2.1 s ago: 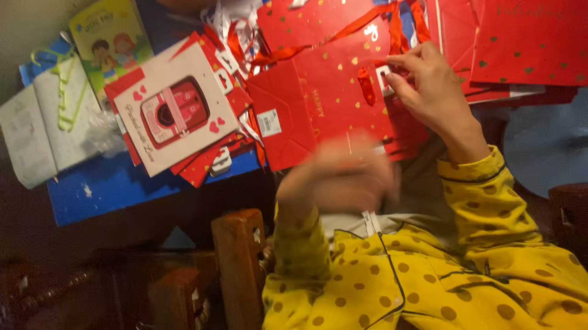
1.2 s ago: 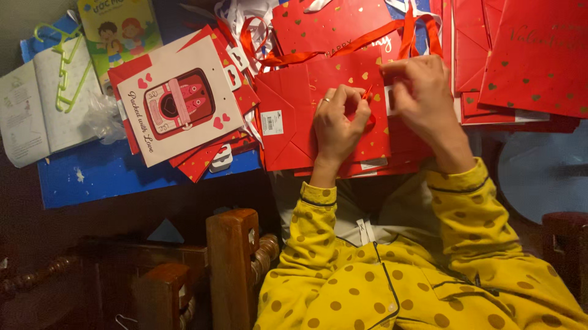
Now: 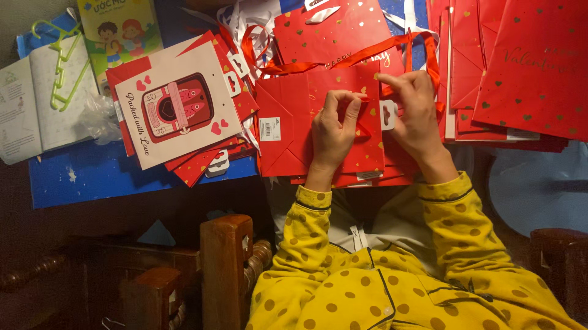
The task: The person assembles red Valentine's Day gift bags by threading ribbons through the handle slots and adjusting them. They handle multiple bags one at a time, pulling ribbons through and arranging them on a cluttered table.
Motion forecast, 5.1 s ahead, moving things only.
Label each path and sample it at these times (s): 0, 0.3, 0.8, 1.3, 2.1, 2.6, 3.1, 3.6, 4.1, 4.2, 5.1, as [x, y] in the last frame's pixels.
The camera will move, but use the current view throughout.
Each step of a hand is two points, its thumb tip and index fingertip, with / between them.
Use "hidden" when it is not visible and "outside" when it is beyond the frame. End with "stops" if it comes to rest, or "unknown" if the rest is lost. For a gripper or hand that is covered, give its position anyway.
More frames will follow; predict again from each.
red Valentine's gift bag with gold hearts: [317, 119] [310, 121] [307, 126] [306, 132] [303, 140] [301, 145] [300, 146] [300, 147] [299, 151] [300, 152] [300, 155]
red ribbon handle: [358, 119] [349, 122] [342, 120] [338, 117] [332, 132] [328, 138] [329, 141] [336, 150] [341, 157] [342, 158] [344, 163]
left hand: [358, 99]/[352, 98] [350, 102]/[346, 101] [331, 105]/[330, 107] [358, 121]/[339, 93] [352, 125]/[342, 107] [343, 127]/[332, 117] [338, 126]/[330, 117] [341, 134]/[336, 130] [347, 139]/[344, 130] [347, 141]/[345, 132] [345, 145]/[342, 139]
right hand: [381, 104]/[380, 78] [366, 107]/[371, 83] [369, 118]/[373, 115] [371, 123]/[368, 113] [365, 129]/[364, 118] [362, 134]/[360, 124] [358, 136]/[360, 125] [355, 137]/[357, 127] [359, 140]/[359, 132] stops

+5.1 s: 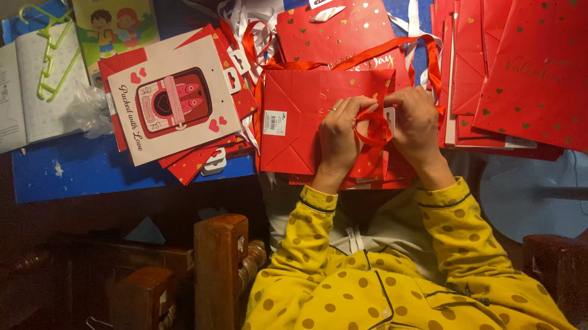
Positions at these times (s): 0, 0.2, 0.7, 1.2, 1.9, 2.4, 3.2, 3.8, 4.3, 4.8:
red Valentine's gift bag with gold hearts: [322, 122] [322, 123] [324, 125] [318, 126] [306, 112] [304, 112] [297, 115] [295, 115] stops
red ribbon handle: [370, 128] [370, 128] [308, 108] [305, 100] [294, 92] [295, 93] [290, 109] [360, 116] [288, 109] [292, 124]
left hand: [372, 110]/[370, 102] [372, 111]/[369, 104] [328, 100]/[295, 79] [390, 159]/[373, 122] [365, 114]/[351, 116] [364, 116]/[350, 121] [356, 120]/[344, 129] [353, 121]/[340, 130] stops
right hand: [380, 111]/[386, 103] [380, 110]/[385, 105] [390, 116]/[388, 105] [381, 116]/[385, 107] [366, 126]/[367, 115] [367, 120]/[368, 116] [373, 111]/[374, 103] [374, 108]/[380, 102] [355, 123]/[357, 120] [359, 123]/[358, 122]

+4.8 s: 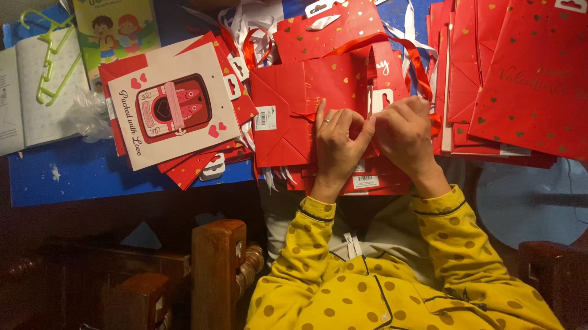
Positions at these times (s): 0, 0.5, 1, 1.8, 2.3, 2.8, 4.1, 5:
red Valentine's gift bag with gold hearts: [313, 110] [311, 112] [308, 115] [304, 117] [305, 114] [303, 116] [300, 118] [289, 134]
red ribbon handle: [312, 117] [430, 122] [429, 125] [426, 128] [412, 133] stops
left hand: [374, 117]/[360, 126] [372, 119]/[359, 128] [369, 121]/[356, 130] [367, 124]/[353, 131] [357, 132]/[360, 119] [353, 127]/[348, 124] [356, 130]/[350, 129] [356, 161]/[350, 139]
right hand: [378, 117]/[378, 116] [373, 123]/[373, 118] [372, 127]/[372, 119] [368, 130]/[369, 124] [373, 125]/[373, 111] [365, 136]/[367, 121] [371, 127]/[368, 124] [380, 143]/[389, 121]

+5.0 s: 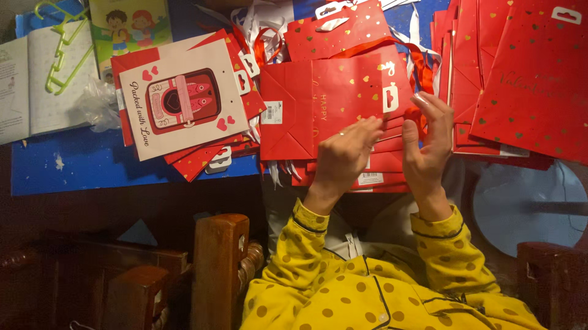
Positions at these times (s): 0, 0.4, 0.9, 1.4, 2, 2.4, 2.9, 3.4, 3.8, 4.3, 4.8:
red Valentine's gift bag with gold hearts: [322, 107] [328, 102] [229, 89] [175, 122] stops
red Valentine's gift bag with gold hearts: [338, 39] [338, 39] [338, 39] [338, 39] [327, 85] [337, 129] [335, 128] [326, 139] [322, 139] [319, 141] [311, 152]
red satin ribbon: [379, 42] [379, 42] [379, 42] [379, 42] [379, 42] [379, 42] [371, 63] [385, 60] [391, 42] stops
stack of flat gift bags: [379, 160] [379, 160] [379, 160] [379, 160] [336, 160] [321, 101] [318, 62] stops
left hand: [382, 138]/[377, 117] [393, 170]/[385, 152] [326, 200]/[323, 202] [315, 148]/[314, 139] [335, 128]/[309, 94] [329, 160]/[311, 133] [354, 145]/[335, 107] [344, 175]/[326, 125] [341, 146]/[330, 119] [341, 137]/[338, 117] [329, 166]/[330, 148]
right hand: [406, 120]/[416, 99] [394, 129]/[392, 116] [280, 125]/[268, 93] [323, 107]/[327, 72] [353, 145]/[360, 118] [368, 164]/[372, 162] [341, 100]/[339, 69] [368, 79]/[383, 33] [364, 104]/[357, 80] [344, 123]/[347, 89] [345, 147]/[343, 114]

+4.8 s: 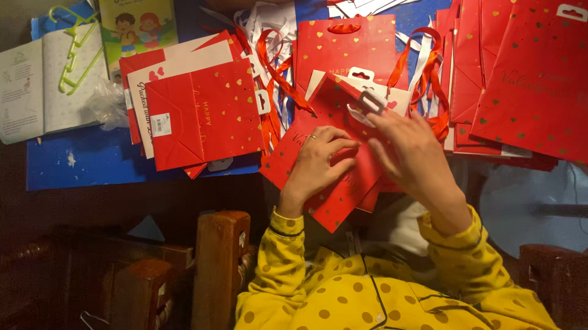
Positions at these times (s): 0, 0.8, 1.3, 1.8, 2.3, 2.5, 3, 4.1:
red Valentine's gift bag with gold hearts: [331, 148] [332, 147] [331, 149] [333, 148] [333, 147] [333, 148] [322, 136] [320, 143]
white ribbon handle: [359, 116] [364, 129] [360, 131] [355, 133] [360, 140] [360, 142] [354, 123] [336, 131]
left hand: [354, 161]/[355, 143] [361, 116]/[353, 117] [359, 123]/[349, 125] [352, 128]/[346, 130] [348, 138]/[341, 141] [349, 137]/[342, 139] [352, 118]/[345, 116] [331, 122]/[329, 121]
right hand: [373, 141]/[373, 107] [379, 138]/[374, 128] [365, 118]/[355, 98] [368, 117]/[362, 114] [383, 118]/[377, 108] [395, 119]/[386, 102] [366, 122]/[360, 107] [362, 127]/[359, 113]

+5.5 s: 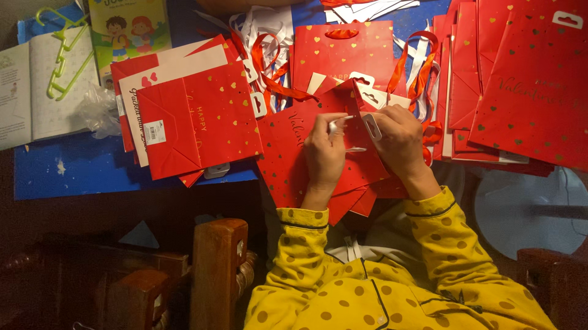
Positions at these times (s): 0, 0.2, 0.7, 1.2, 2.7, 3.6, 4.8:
white ribbon handle: [334, 127] [326, 129] [336, 135] [326, 136] [341, 135] [307, 107] [303, 117]
left hand: [342, 118]/[339, 114] [338, 118]/[333, 112] [346, 123]/[346, 111] [331, 123]/[334, 109] [356, 120]/[353, 113] [365, 153]/[358, 148] [365, 149]/[361, 144]
right hand: [367, 119]/[367, 116] [367, 121]/[365, 114] [367, 124]/[365, 117] [365, 124]/[364, 115] [368, 119]/[365, 115] [373, 119]/[372, 111] [381, 130]/[380, 118]

